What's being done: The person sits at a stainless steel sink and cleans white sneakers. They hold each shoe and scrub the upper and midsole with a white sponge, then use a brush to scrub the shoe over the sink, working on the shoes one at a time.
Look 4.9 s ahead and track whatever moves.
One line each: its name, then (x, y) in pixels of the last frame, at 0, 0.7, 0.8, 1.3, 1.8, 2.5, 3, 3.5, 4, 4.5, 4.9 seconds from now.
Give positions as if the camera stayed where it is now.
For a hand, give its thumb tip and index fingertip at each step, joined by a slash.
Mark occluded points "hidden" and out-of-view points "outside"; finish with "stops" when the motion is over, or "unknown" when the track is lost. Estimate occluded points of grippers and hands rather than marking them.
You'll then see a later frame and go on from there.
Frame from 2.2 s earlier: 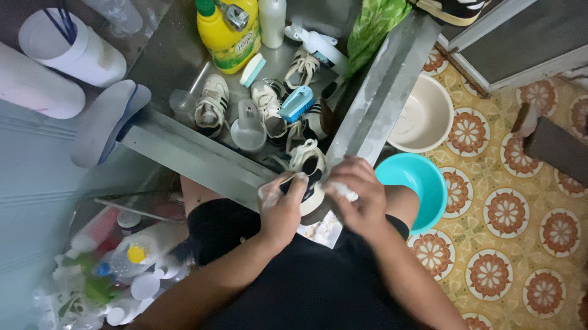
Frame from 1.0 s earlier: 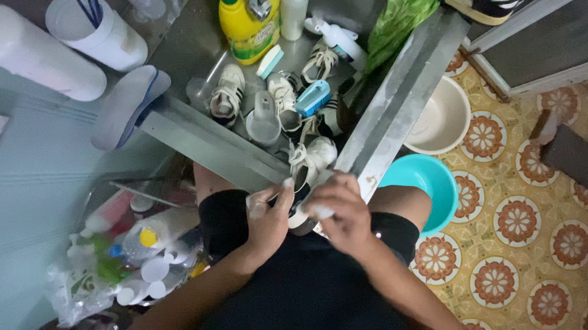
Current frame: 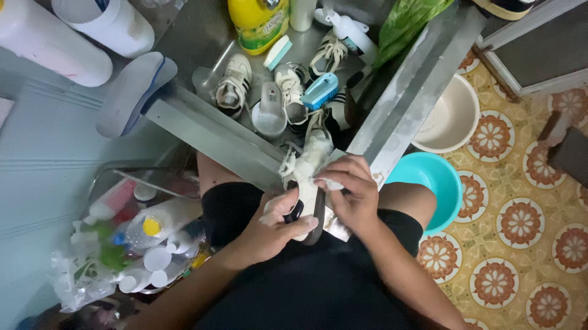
white sneaker with gray toe and navy trim: (307, 182) (309, 166) (307, 166) (305, 180) (292, 184) (299, 183) (308, 185) (249, 167) (241, 156) (257, 157) (292, 178)
white sponge: (329, 182) (343, 175) (336, 191) (347, 185) (344, 151) (341, 154) (362, 146) (335, 118) (330, 122) (325, 127) (367, 143)
left hand: (315, 222)/(315, 206) (311, 228)/(304, 215) (311, 229)/(304, 218) (294, 234)/(290, 218) (284, 205)/(275, 205) (294, 203)/(281, 197) (294, 206)/(278, 206) (245, 210)/(242, 200) (252, 195)/(250, 182) (280, 213)/(269, 158) (321, 217)/(296, 217)
right hand: (314, 188)/(312, 183) (334, 179)/(338, 170) (329, 186)/(334, 177) (343, 189)/(344, 182) (337, 168)/(339, 160) (343, 173)/(339, 173) (347, 170)/(345, 165) (340, 111)/(342, 110) (269, 133)/(272, 118) (330, 130)/(332, 108) (358, 149)/(366, 140)

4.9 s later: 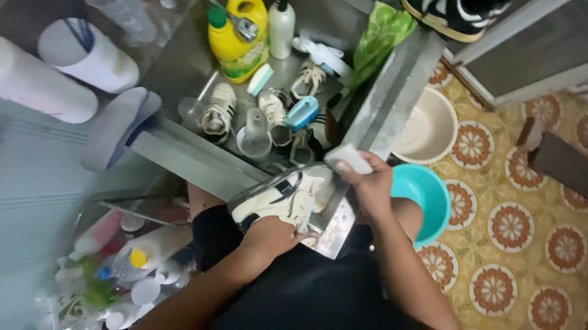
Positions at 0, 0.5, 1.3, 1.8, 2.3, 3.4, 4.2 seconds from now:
white sponge: (348, 159) (327, 175) (343, 161) (318, 178) (330, 171) (325, 172) (333, 171)
left hand: (310, 235)/(286, 236) (310, 235)/(292, 227) (295, 240)/(289, 236) (311, 235)/(292, 230) (310, 234)/(296, 229) (312, 234)/(302, 215) (313, 236)/(301, 218)
right hand: (340, 166)/(347, 157) (335, 183)/(331, 166) (336, 174)/(333, 160) (333, 183)/(325, 170) (332, 180)/(326, 166) (332, 181)/(324, 169) (336, 185)/(329, 171)

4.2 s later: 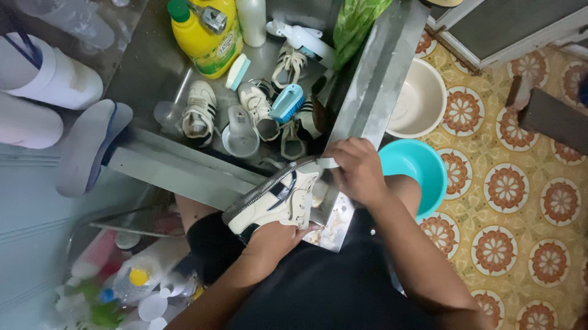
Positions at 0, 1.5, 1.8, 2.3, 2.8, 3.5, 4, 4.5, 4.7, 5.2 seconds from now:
white sneaker with gray toe and navy trim: (276, 199) (271, 205) (271, 203) (274, 203) (288, 198) (281, 162) (298, 135) (294, 136) (270, 151) (182, 128)
white sponge: (326, 162) (312, 173) (313, 168) (275, 203) (286, 183) (331, 123) hidden hidden hidden hidden
left hand: (315, 229)/(300, 211) (313, 228)/(298, 204) (314, 229)/(301, 210) (319, 227)/(302, 228) (330, 221)/(313, 215) (291, 201)/(282, 202) (323, 183)/(311, 183) (285, 183)/(281, 172) (228, 161)/(238, 147) (150, 143)/(192, 125)
right hand: (332, 176)/(322, 162) (328, 173)/(323, 162) (322, 168)/(319, 158) (298, 204)/(278, 189) (291, 202)/(273, 187) (330, 137)/(339, 116) (315, 148)/(295, 145) (317, 144)/(286, 150) (303, 142)/(269, 146) (289, 122)/(292, 116)

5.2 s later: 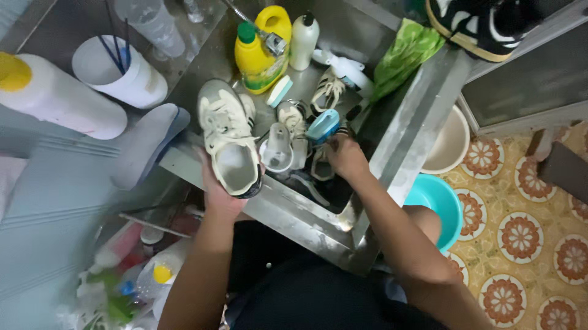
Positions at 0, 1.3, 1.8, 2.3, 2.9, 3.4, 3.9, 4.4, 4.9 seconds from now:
white sneaker with gray toe and navy trim: (229, 138) (253, 131) (267, 127) (353, 164) stops
white long-handled scrub brush: (310, 187) (300, 147) (337, 157) (368, 194) (366, 210) (367, 195) (363, 201) stops
left hand: (198, 148)/(237, 136) (225, 141)/(256, 126) (245, 135)/(266, 121) (343, 155)/(347, 155) stops
right hand: (322, 144)/(326, 138) (274, 162)/(274, 156) (349, 172)/(342, 152) (375, 199)/(372, 190) (365, 217)/(361, 192) (368, 211)/(367, 190) (361, 219)/(356, 194) (364, 217)/(362, 194) (363, 225)/(362, 195)

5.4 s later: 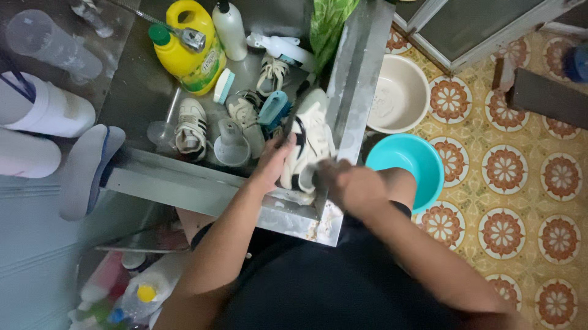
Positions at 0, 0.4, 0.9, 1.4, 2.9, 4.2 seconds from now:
white long-handled scrub brush: (314, 171) (311, 192) (320, 175) (317, 169) (314, 175) (311, 194)
left hand: (294, 140)/(301, 139) (296, 149)/(301, 139) (292, 138)/(297, 137) (291, 129)/(300, 125) (292, 132)/(303, 131) (294, 150)/(292, 135)
right hand: (330, 188)/(321, 169) (322, 190)/(327, 203) (334, 194)/(329, 177) (327, 186)/(324, 167) (327, 189)/(318, 171) (321, 186)/(325, 204)

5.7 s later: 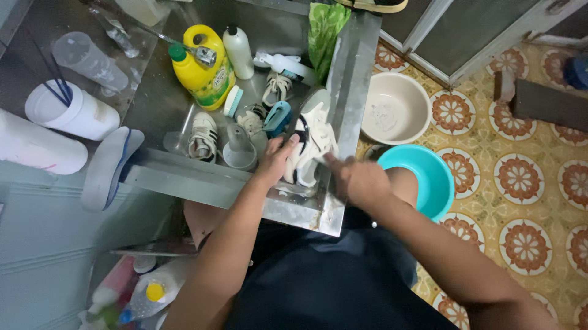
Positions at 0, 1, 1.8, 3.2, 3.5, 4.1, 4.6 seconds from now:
white long-handled scrub brush: (320, 159) (318, 158) (319, 171) (321, 169) (315, 174) (316, 163) (311, 182)
right hand: (337, 177)/(329, 156) (338, 176)/(328, 154) (335, 188)/(327, 172) (340, 184)/(331, 169) (330, 192)/(316, 171) (340, 176)/(328, 157) (320, 183)/(322, 196)

